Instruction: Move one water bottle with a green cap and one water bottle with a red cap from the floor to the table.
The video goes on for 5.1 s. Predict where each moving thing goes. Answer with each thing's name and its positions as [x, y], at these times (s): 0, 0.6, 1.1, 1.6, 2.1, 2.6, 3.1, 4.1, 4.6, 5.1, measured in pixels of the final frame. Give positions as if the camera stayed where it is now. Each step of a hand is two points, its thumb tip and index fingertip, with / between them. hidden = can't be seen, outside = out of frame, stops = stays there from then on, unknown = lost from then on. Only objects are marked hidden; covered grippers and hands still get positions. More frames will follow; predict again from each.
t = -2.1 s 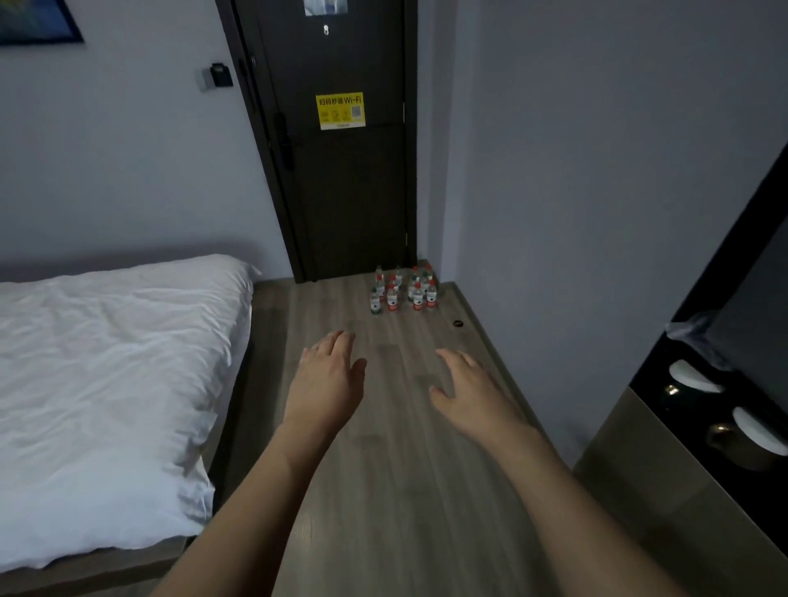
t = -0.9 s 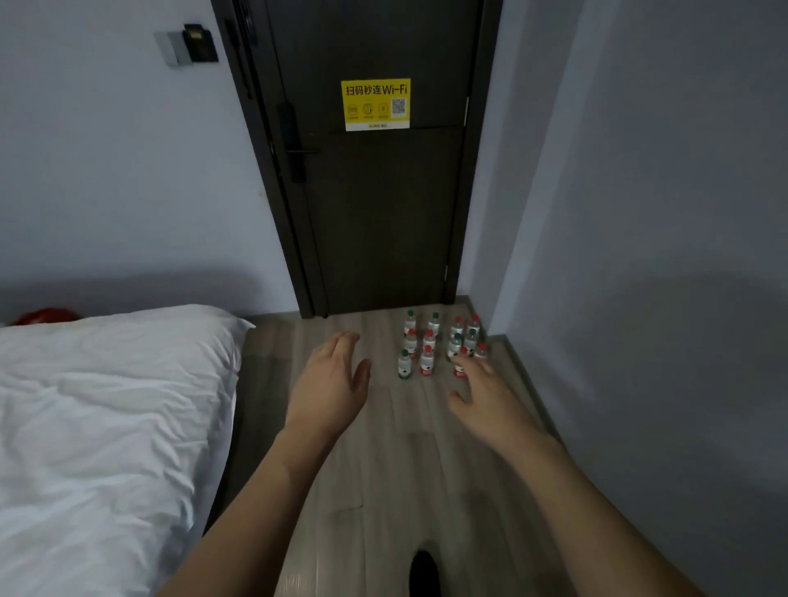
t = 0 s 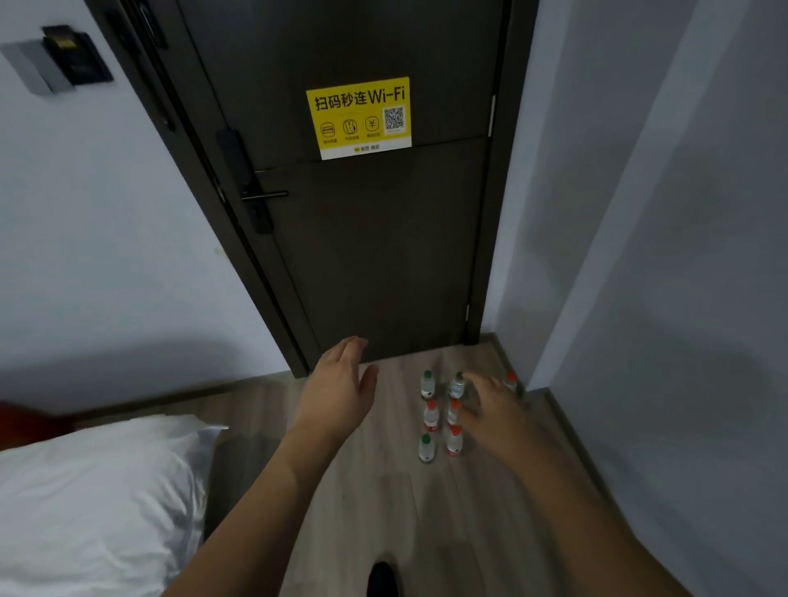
green-capped water bottle: [426, 448] [426, 448] [426, 448] [427, 444] [421, 413] [400, 295] [406, 268] [728, 402] outside hidden
red-capped water bottle: [454, 441] [454, 441] [454, 441] [454, 439] [455, 416] [471, 302] [480, 285] outside outside hidden
left hand: [374, 364]/[363, 337] [378, 314]/[373, 303] [426, 423]/[423, 410] [431, 443]/[431, 435] [424, 402]/[420, 398] [406, 261]/[394, 256] [417, 230]/[405, 225] outside/[783, 367] outside unknown
right hand: [455, 406]/[461, 373] [440, 331]/[443, 319] [451, 424]/[457, 413] [443, 431]/[448, 422] [447, 397]/[449, 398] [464, 263]/[465, 262] [477, 229]/[483, 233] outside unknown

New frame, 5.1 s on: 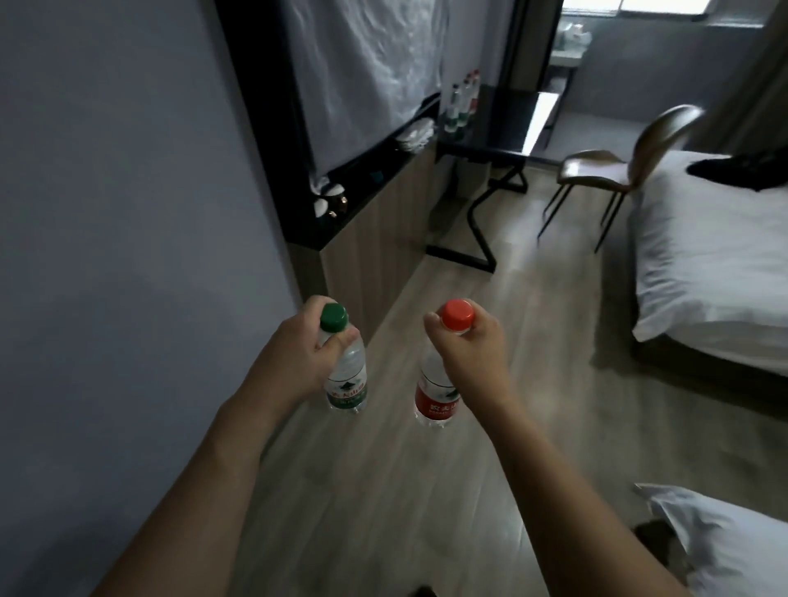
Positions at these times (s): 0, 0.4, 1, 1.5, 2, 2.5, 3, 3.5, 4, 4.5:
green-capped water bottle: [343, 361] [493, 334] [539, 254] [541, 176] [563, 139] [578, 108] [584, 81] [599, 73] [598, 58] [564, 49]
red-capped water bottle: [441, 367] [588, 363] [620, 276] [603, 186] [613, 144] [617, 115] [614, 88] [625, 81] [617, 68] [580, 55]
left hand: [354, 328]/[344, 323] [509, 309]/[499, 297] [554, 229]/[545, 222] [553, 159]/[547, 154] [573, 125]/[568, 122] [586, 96]/[581, 93] [592, 70]/[588, 68] [605, 64]/[602, 63] [601, 52]/[599, 50] [566, 43]/[564, 42]
right hand: [428, 314]/[437, 328] [586, 310]/[597, 328] [625, 229]/[633, 247] [608, 147]/[613, 160] [617, 112]/[622, 124] [620, 86]/[625, 96] [618, 63]/[621, 70] [627, 60]/[631, 64] [618, 49]/[621, 54] [578, 39]/[581, 43]

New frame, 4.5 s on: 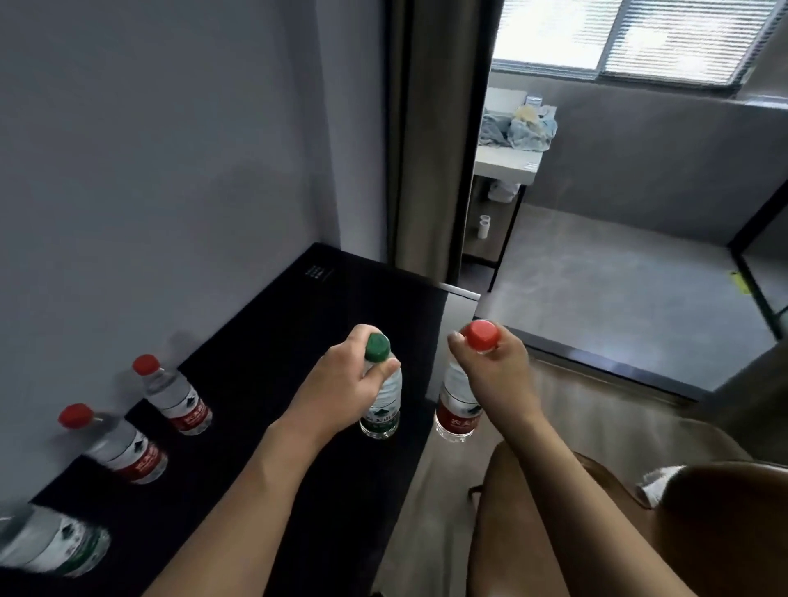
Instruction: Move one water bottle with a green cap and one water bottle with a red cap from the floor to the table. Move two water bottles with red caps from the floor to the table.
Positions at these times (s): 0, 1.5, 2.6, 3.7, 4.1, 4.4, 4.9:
green-capped water bottle: [382, 389] [236, 346] [249, 349] stops
red-capped water bottle: [463, 386] [249, 280] [236, 281] [240, 286] [240, 286] [240, 286] hidden
left hand: [396, 360]/[389, 349] [228, 300]/[215, 296] [242, 309]/[227, 303] [219, 295]/[197, 292] [144, 334]/[113, 336] [9, 485]/outside outside
right hand: [451, 333]/[463, 350] [223, 280]/[226, 277] [219, 278]/[222, 276] [213, 255]/[200, 242] [171, 292]/[143, 279] [77, 399]/[25, 391] outside

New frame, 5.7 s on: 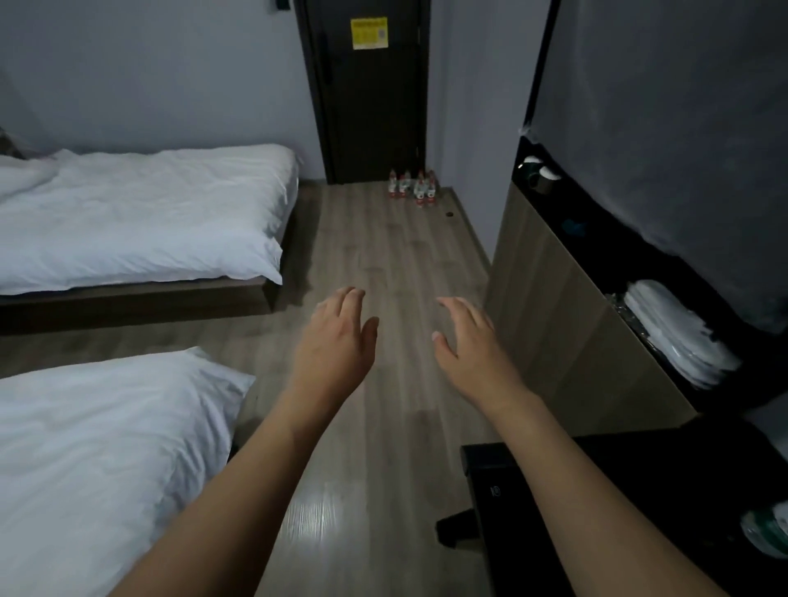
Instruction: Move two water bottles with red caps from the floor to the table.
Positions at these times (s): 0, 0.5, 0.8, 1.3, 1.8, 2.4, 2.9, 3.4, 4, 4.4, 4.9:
left hand: [369, 323]/[357, 299] [370, 288]/[358, 269] [377, 255]/[369, 238] [376, 207]/[371, 195] [360, 174]/[357, 165] [355, 130]/[352, 124] [367, 96]/[364, 90] [374, 89]/[372, 85] [394, 79]/[394, 77] [406, 77]/[404, 76] [419, 151]/[419, 149]
right hand: [436, 328]/[439, 294] [434, 294]/[437, 268] [431, 264]/[440, 243] [420, 219]/[427, 208] [394, 178]/[400, 171] [382, 139]/[387, 134] [395, 109]/[399, 107] [396, 100]/[400, 99] [412, 87]/[414, 89] [422, 87]/[424, 89] [430, 154]/[431, 154]

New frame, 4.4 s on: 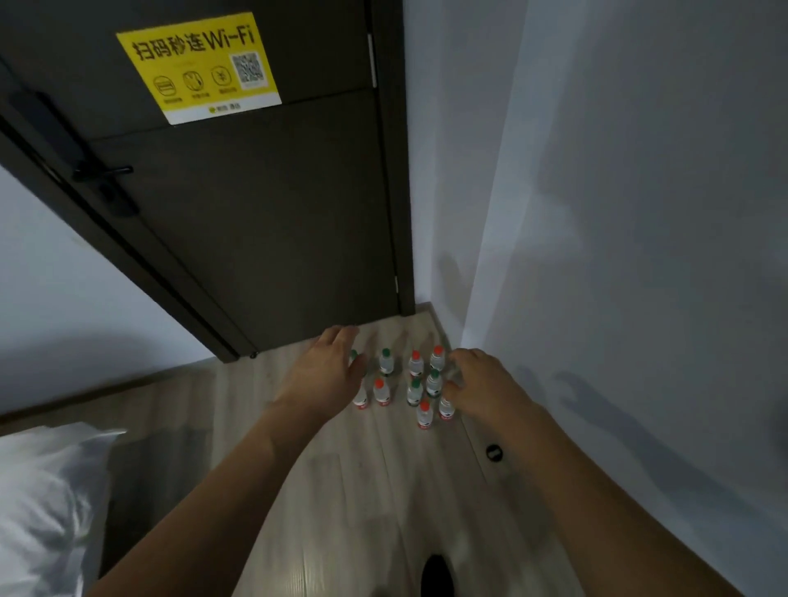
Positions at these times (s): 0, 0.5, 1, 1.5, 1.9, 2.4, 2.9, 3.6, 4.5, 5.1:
red-capped water bottle: [425, 414] [425, 414] [425, 411] [409, 356] [406, 281] [472, 290] [748, 481] hidden hidden hidden
red-capped water bottle: [447, 406] [447, 406] [446, 405] [465, 359] [499, 309] [580, 355] outside hidden hidden hidden
left hand: [363, 351]/[354, 325] [419, 388]/[417, 375] [429, 407]/[426, 405] [415, 338]/[410, 337] [414, 224]/[405, 218] [509, 234]/[503, 221] outside unknown
right hand: [442, 379]/[445, 366] [448, 387]/[450, 379] [440, 401]/[445, 395] [467, 334]/[467, 334] [511, 245]/[513, 263] [604, 284]/[605, 299] outside unknown

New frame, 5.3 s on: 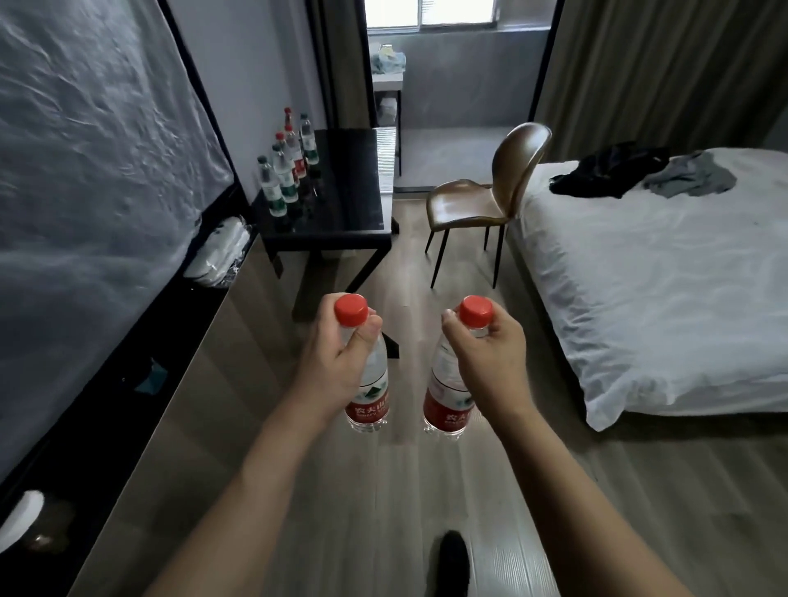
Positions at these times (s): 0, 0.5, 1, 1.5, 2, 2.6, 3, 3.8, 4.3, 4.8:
red-capped water bottle: [363, 366] [429, 215] [416, 151] [417, 114] [420, 81] [387, 79] [368, 70] [348, 79] [324, 81] [303, 97]
red-capped water bottle: [454, 369] [487, 230] [457, 155] [450, 125] [448, 90] [410, 82] [391, 72] [358, 77] [329, 81] [303, 99]
left hand: [379, 316]/[369, 310] [439, 181]/[431, 183] [424, 129]/[420, 131] [422, 95]/[418, 99] [423, 66]/[419, 70] [390, 68]/[388, 70] [370, 61]/[367, 62] [346, 72]/[343, 74] [321, 76]/[316, 76] [300, 93]/[297, 93]
right hand: [444, 314]/[453, 329] [479, 194]/[485, 204] [449, 134]/[455, 134] [446, 105]/[450, 111] [443, 73]/[447, 79] [403, 68]/[407, 74] [385, 60]/[388, 63] [349, 71]/[354, 71] [318, 75]/[321, 75] [295, 97]/[294, 96]

